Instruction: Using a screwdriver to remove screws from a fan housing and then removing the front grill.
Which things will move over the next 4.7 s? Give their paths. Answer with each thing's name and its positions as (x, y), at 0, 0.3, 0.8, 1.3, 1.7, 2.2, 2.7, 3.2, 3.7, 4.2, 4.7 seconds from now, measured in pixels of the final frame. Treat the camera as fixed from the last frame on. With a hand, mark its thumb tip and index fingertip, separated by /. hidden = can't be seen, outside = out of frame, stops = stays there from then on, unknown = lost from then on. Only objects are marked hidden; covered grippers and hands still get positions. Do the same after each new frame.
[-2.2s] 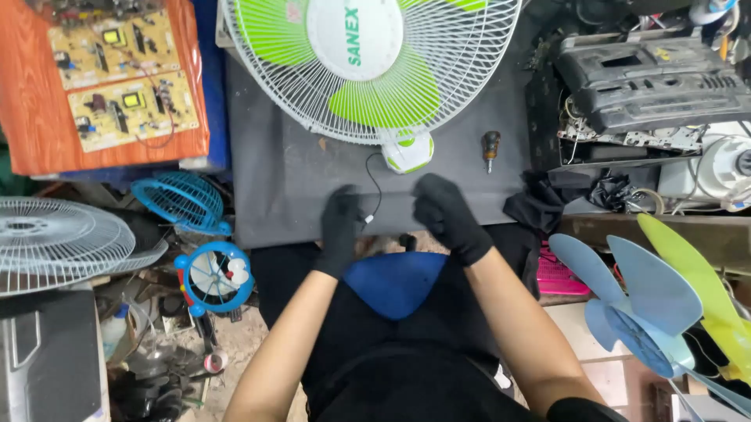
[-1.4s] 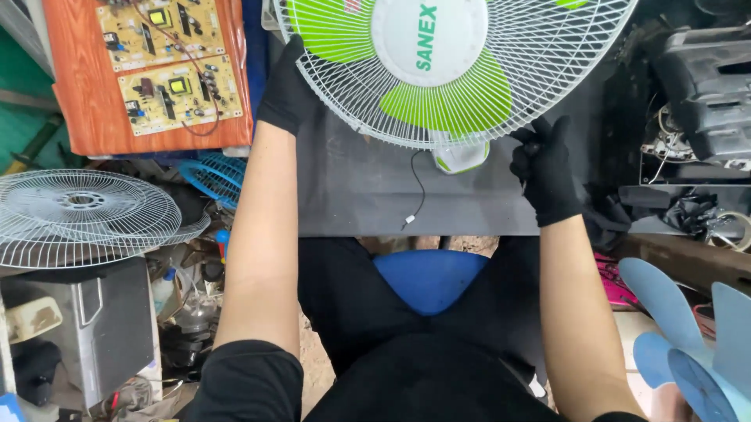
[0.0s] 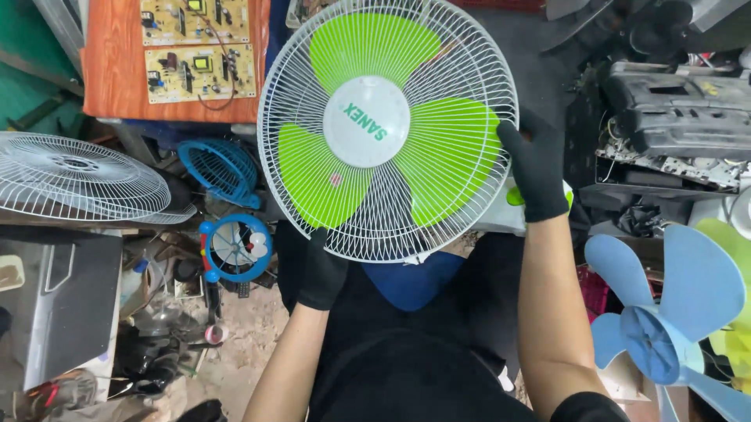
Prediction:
white and green Sanex fan: (393, 135) (392, 121) (390, 106) (406, 102) stops
stubby amber and black screwdriver: hidden hidden hidden hidden (515, 184) (475, 187) (465, 190) stops
left hand: (344, 234)/(331, 213) (324, 191)/(340, 184) (338, 185)/(359, 166) (408, 172)/(422, 159) (386, 164)/(412, 159) (400, 161)/(427, 160) (408, 160)/(430, 166) stops
right hand: (492, 119)/(492, 111) (471, 86)/(473, 92) (478, 68)/(479, 97) (500, 80)/(521, 62) (534, 137)/(513, 139) (500, 166)/(491, 155) (499, 167)/(490, 167) (479, 163)/(478, 155) (484, 170)/(486, 165) (470, 170)/(472, 160) (484, 162)/(479, 159)

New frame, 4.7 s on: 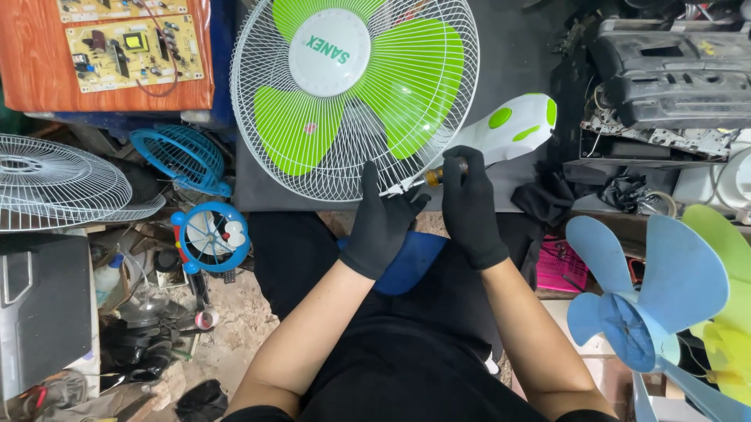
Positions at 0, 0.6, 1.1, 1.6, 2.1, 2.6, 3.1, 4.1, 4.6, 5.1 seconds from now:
white and green Sanex fan: (365, 86) (363, 84) (363, 86) (355, 85) (346, 102) (350, 98) stops
stubby amber and black screwdriver: (435, 176) (433, 176) (432, 176) (419, 189) (385, 199) (384, 194) (381, 196) (374, 193) stops
left hand: (368, 155)/(405, 158) (367, 152)/(406, 153) (363, 161)/(403, 195) (358, 167)/(397, 176) (272, 171)/(303, 147) (274, 174)/(308, 139) (276, 160)/(317, 137) (291, 153)/(320, 145) stops
right hand: (455, 154)/(451, 149) (454, 151)/(441, 147) (456, 153)/(443, 147) (427, 187)/(420, 173) (384, 207)/(391, 191) (381, 191)/(388, 185) (377, 201)/(387, 182) (372, 194)/(376, 179) (395, 179)/(390, 173) (398, 178)/(390, 166)

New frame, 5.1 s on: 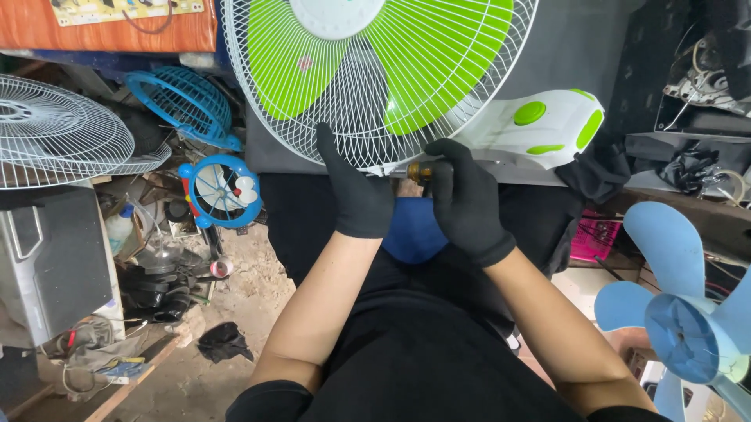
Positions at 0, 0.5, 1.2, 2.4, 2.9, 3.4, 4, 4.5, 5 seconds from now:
stubby amber and black screwdriver: (417, 172) (419, 170) (421, 170) (434, 159) (431, 162) (433, 165) (435, 161) (446, 160) (445, 159)
left hand: (318, 123)/(350, 108) (319, 125)/(355, 109) (317, 124)/(352, 109) (339, 123)/(366, 113) (388, 171)/(391, 173) (391, 175)/(389, 173) (399, 174)/(403, 174) (406, 171)/(413, 168) (390, 172)/(408, 179)
right hand: (444, 161)/(433, 143) (441, 160)/(432, 137) (445, 166)/(436, 132) (448, 143)/(455, 124) (448, 148)/(450, 136) (462, 151)/(462, 136) (464, 146)/(471, 132) (482, 145)/(467, 124) (477, 139)/(473, 127)

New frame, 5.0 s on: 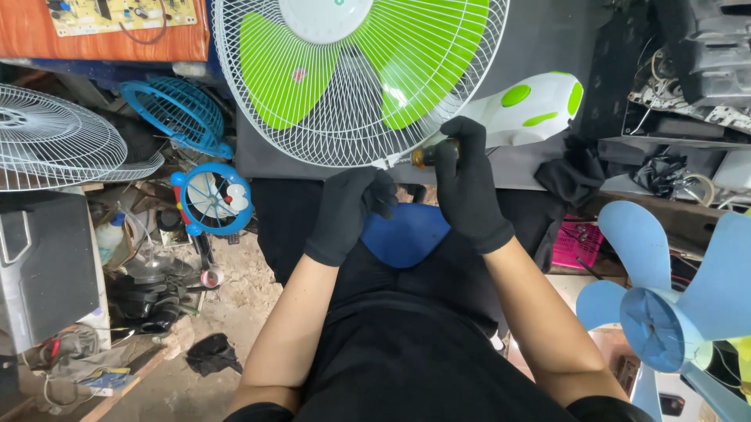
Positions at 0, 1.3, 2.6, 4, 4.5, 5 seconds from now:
white and green Sanex fan: (373, 54) (371, 49) (396, 86) (380, 92) stops
stubby amber and black screwdriver: (422, 157) (436, 153) (643, 48) (403, 185) (400, 182) (389, 181)
left hand: (373, 171)/(390, 179) (371, 173)/(364, 176) (303, 153)/(322, 130) (314, 171)/(340, 138) (312, 168)/(353, 140) (308, 169)/(354, 144)
right hand: (450, 138)/(449, 128) (455, 140)/(448, 124) (670, 64)/(651, 38) (403, 169)/(417, 164) (390, 171)/(400, 162) (397, 182)/(406, 150)

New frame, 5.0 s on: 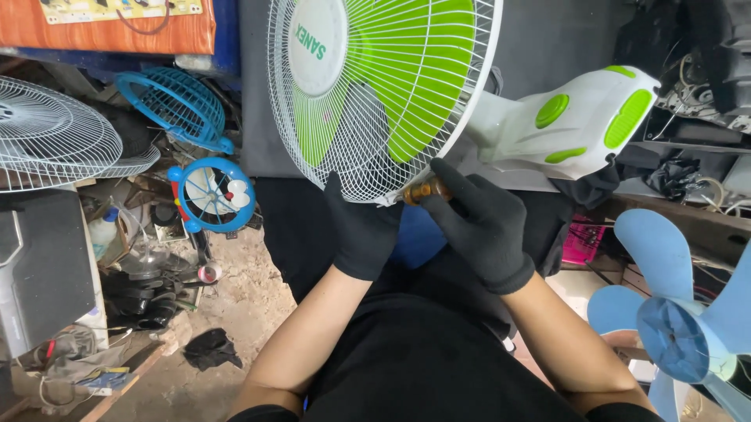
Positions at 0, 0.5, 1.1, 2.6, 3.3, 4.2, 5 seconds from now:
left hand: (323, 172)/(370, 146) (332, 164)/(372, 143) (336, 153)/(376, 140) (344, 159)/(381, 139) (329, 167)/(371, 143) (326, 163)/(368, 140) (333, 166)/(376, 144)
right hand: (428, 193)/(437, 160) (407, 202)/(396, 175) (443, 191)/(427, 198) (425, 193)/(409, 152) (414, 181)/(407, 152) (417, 189)/(412, 139) (416, 189)/(415, 149)

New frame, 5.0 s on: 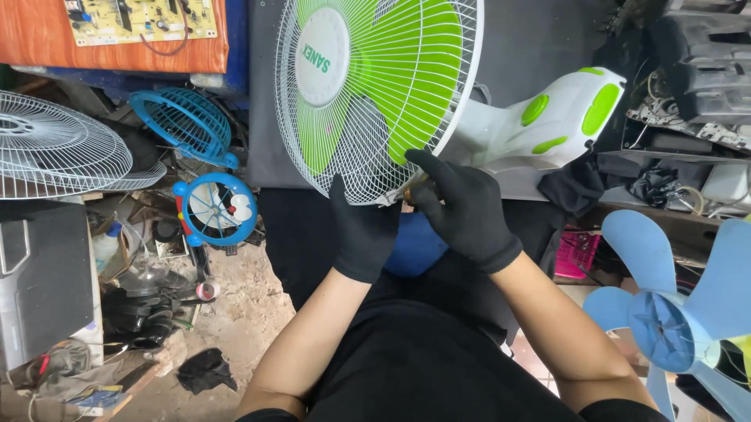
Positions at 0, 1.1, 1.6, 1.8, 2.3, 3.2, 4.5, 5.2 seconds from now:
left hand: (336, 170)/(375, 151) (333, 169)/(373, 150) (347, 162)/(387, 149) (335, 165)/(376, 146) (336, 170)/(377, 151) (334, 170)/(375, 151) (374, 207)/(388, 211) (381, 205)/(386, 205)

